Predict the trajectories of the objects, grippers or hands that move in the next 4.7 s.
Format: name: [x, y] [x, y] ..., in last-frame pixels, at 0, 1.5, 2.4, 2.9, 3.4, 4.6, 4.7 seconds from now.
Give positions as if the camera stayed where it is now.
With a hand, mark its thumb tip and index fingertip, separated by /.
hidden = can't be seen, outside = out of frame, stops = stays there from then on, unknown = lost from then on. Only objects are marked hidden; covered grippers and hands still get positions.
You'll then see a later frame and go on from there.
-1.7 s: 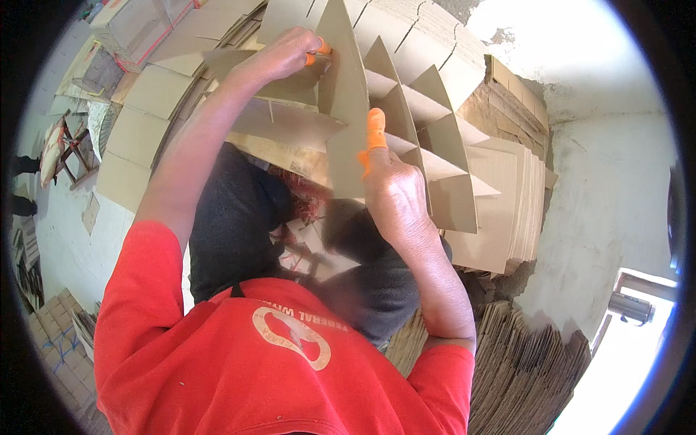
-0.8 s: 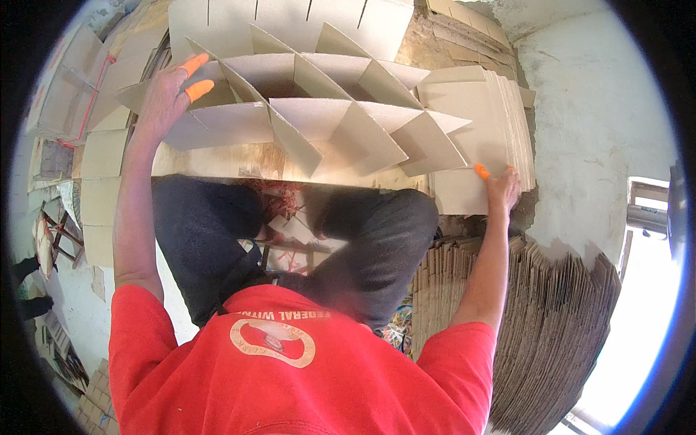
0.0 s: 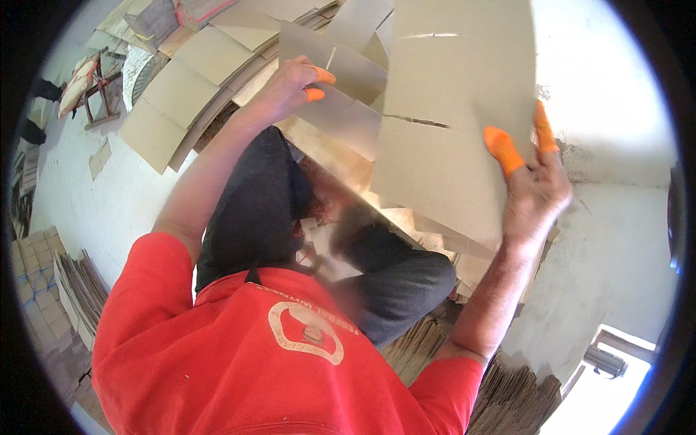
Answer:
cardboard divider grid: [348, 92] [325, 101] [391, 118] [212, 38] stops
short slotted cardboard sheet: [457, 114] [377, 82] hidden hidden hidden hidden hidden
short slotted cardboard sheet: hidden hidden [506, 223] [506, 223] [502, 226] [556, 135] [556, 135]
long slotted cardboard strip: [422, 75] [422, 75] [422, 75] [422, 75] [422, 75] [395, 82] [393, 83]
left hand: [317, 96]/[331, 79] [330, 93]/[336, 86] [381, 99]/[409, 87] [205, 75]/[203, 57] [401, 69]/[407, 49] [457, 122]/[460, 123] [456, 122]/[459, 123]
right hand: [500, 141]/[540, 109] [403, 89]/[410, 55] [440, 173]/[445, 160] [501, 240]/[528, 238] [494, 267]/[523, 271] [532, 192]/[555, 184] [533, 193]/[556, 185]

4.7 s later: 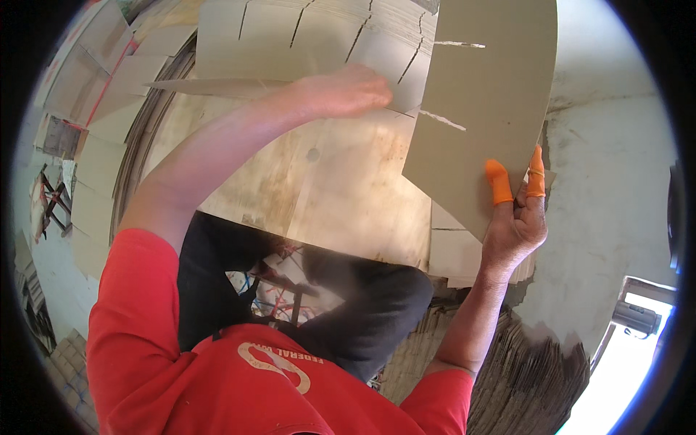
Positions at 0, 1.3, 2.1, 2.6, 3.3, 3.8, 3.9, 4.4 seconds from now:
short slotted cardboard sheet: [484, 98] [458, 95] [445, 124] [436, 151] [422, 157] [413, 166] [404, 171] [402, 182]
long slotted cardboard strip: [283, 89] [338, 152] [320, 189] [295, 212] [294, 222] [294, 226] [296, 231] [309, 207]
long slotted cardboard strip: [321, 43] [315, 53] [299, 52] [271, 91] [266, 109] [273, 115] [276, 116] [282, 121]
left hand: [364, 105]/[369, 105] [374, 48]/[383, 33] [374, 66]/[371, 67] [357, 86]/[358, 88] [343, 97]/[342, 94] [342, 106]/[342, 103] [341, 108]/[341, 102] [319, 125]/[332, 88]
right hand: [495, 173]/[529, 148] [445, 178]/[480, 154] [437, 205]/[469, 175] [437, 241]/[462, 200] [433, 245]/[452, 201] [428, 237]/[444, 194] [421, 232]/[435, 193] [482, 232]/[509, 225]

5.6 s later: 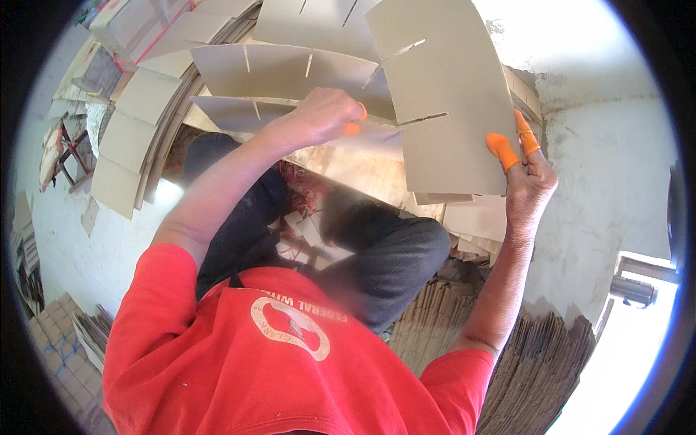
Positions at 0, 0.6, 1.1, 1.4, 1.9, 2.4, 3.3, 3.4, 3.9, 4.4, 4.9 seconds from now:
short slotted cardboard sheet: [440, 198] [440, 198] [441, 195] [439, 191] [447, 186] [442, 185] [439, 123] [438, 123] [439, 124] [443, 186] [450, 178]
long slotted cardboard strip: [326, 136] [318, 129] [318, 129] [318, 129] [318, 129] [330, 128] [363, 121] [359, 122] [350, 122] [318, 123] [301, 125]
long slotted cardboard strip: [315, 74] [314, 83] [322, 84] [321, 79] [320, 84] [315, 74] [347, 75] [344, 75] [346, 77] [318, 74] [289, 70]
short slotted cardboard sheet: [446, 98] [432, 94] [416, 97] [411, 90] [415, 105] [405, 106] [396, 113] [393, 113] [395, 112] [390, 179] [391, 181]
short slotted cardboard sheet: [476, 217] [476, 217] [476, 217] [476, 217] [476, 217] [476, 217] [481, 183] [481, 182] [499, 178] [435, 74] [365, 72]
left hand: [350, 127]/[358, 118] [354, 62]/[349, 55] [348, 59]/[348, 57] [346, 57]/[347, 54] [359, 76]/[358, 75] [358, 117]/[359, 116] [335, 109]/[335, 85] [324, 107]/[327, 83] [316, 105]/[315, 82] [308, 111]/[310, 102] [309, 111]/[316, 107]
right hand: [502, 146]/[521, 113] [491, 137]/[504, 105] [461, 127]/[473, 88] [445, 144]/[462, 104] [440, 138]/[444, 96] [436, 136]/[439, 95] [488, 213]/[515, 214] [494, 211]/[517, 215] [532, 208]/[533, 210] [508, 123]/[528, 94] [421, 98]/[428, 77]

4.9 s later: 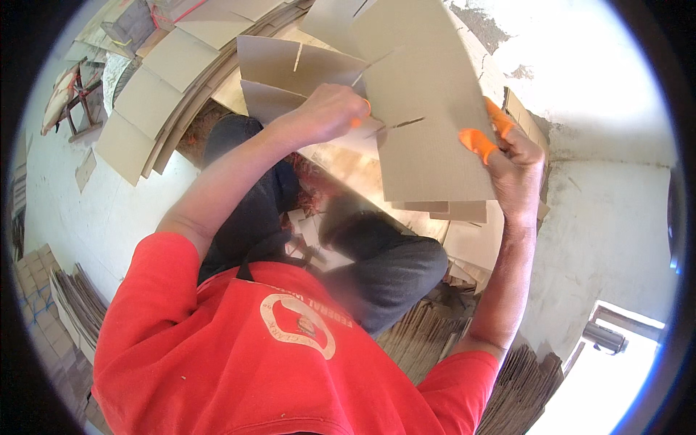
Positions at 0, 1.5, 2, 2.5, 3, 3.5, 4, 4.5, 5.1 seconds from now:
short slotted cardboard sheet: [465, 211] [471, 147] [474, 150] [472, 144] [473, 142] [455, 210] [448, 209] [465, 139] hidden
long slotted cardboard strip: [348, 133] [410, 145] [397, 137] [389, 133] [387, 136] [310, 122] [290, 120] [355, 112] [315, 82]
long slotted cardboard strip: [337, 72] [386, 87] [383, 84] [391, 83] [388, 84] [320, 65] [291, 55] [346, 61] hidden
short slotted cardboard sheet: [419, 206] [439, 145] [435, 128] [432, 124] [433, 130] [433, 197] [438, 186] [428, 116] hidden
short slotted cardboard sheet: [430, 103] [397, 132] [393, 121] [390, 111] [385, 117] [384, 186] [381, 183] [375, 96] hidden
short slotted cardboard sheet: [473, 241] [473, 241] [492, 221] [503, 222] [562, 217] [377, 72] [308, 64] [308, 82] hidden
left hand: [350, 118]/[358, 116] [356, 123]/[367, 103] [320, 108]/[329, 79] [309, 98]/[317, 70] [296, 98]/[303, 68] [295, 100]/[297, 92] [299, 101]/[302, 91] [306, 99]/[308, 90] [332, 84]/[363, 55]
right hand: [467, 138]/[476, 121] [491, 188]/[500, 177] [500, 250]/[508, 259] [521, 250]/[521, 253] [561, 250]/[556, 257] [464, 129]/[504, 96] [406, 105]/[420, 66] [346, 138]/[345, 115] [402, 130]/[419, 113]

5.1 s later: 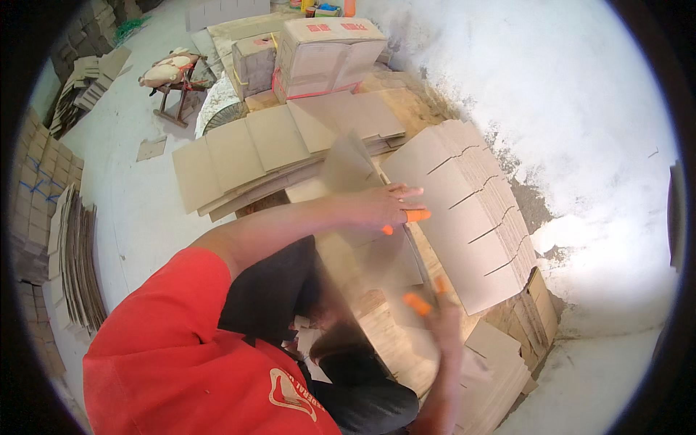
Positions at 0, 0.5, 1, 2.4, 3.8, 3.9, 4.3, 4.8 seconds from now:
long slotted cardboard strip: [375, 234] [382, 182] [280, 138] [275, 122] stops
short slotted cardboard sheet: [484, 370] [480, 372] [478, 374] [534, 320] [517, 303] [517, 303] [520, 302] [510, 309]
long slotted cardboard strip: [451, 223] [451, 223] [451, 223] [460, 240] [444, 290] [445, 291] [442, 294] [428, 304]
left hand: [386, 232]/[421, 217] [342, 201]/[361, 186] [300, 179]/[300, 153] [482, 248]/[487, 250] [485, 249]/[500, 239] [483, 243]/[498, 237] [490, 237]/[495, 239] [488, 257]/[488, 258]
right hand: [425, 292]/[446, 281] [491, 340]/[513, 336] [456, 397]/[478, 410] [497, 358]/[531, 359] [475, 343]/[505, 342] [475, 344]/[505, 342] [478, 341]/[509, 339] [473, 350]/[504, 344]

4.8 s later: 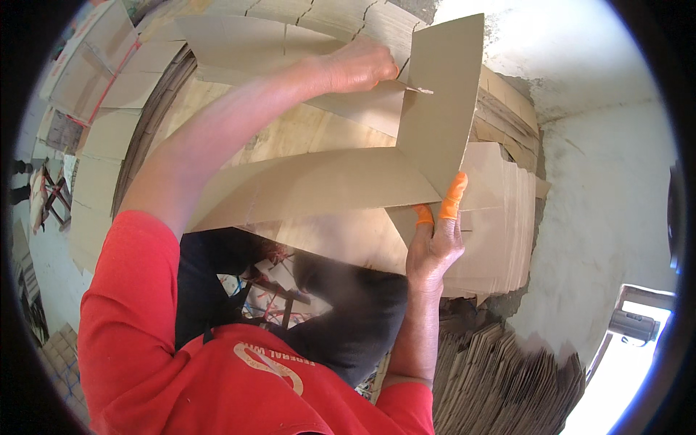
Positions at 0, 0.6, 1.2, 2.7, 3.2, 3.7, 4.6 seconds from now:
short slotted cardboard sheet: [437, 120] [411, 166] [406, 209] [403, 272] [413, 274] [416, 279] [406, 190]
long slotted cardboard strip: [310, 185] [298, 192] [301, 195] [285, 179] stops
long slotted cardboard strip: [299, 54] [279, 97] [302, 140] [262, 127] [262, 127] [254, 142] [285, 146]
short slotted cardboard sheet: [478, 217] [478, 217] [463, 211] [461, 184] [401, 176] [367, 176] [340, 183]
left hand: [370, 72]/[371, 73] [375, 122]/[371, 121] [282, 198]/[292, 149] [292, 193]/[300, 169] [293, 184]/[297, 176] [287, 113]/[285, 102] [242, 140]/[240, 108]
right hand: [424, 200]/[460, 174] [430, 242]/[439, 197] [480, 243]/[506, 242] [513, 258]/[556, 207] [468, 234]/[501, 177] [434, 233]/[454, 176] [477, 237]/[511, 235]

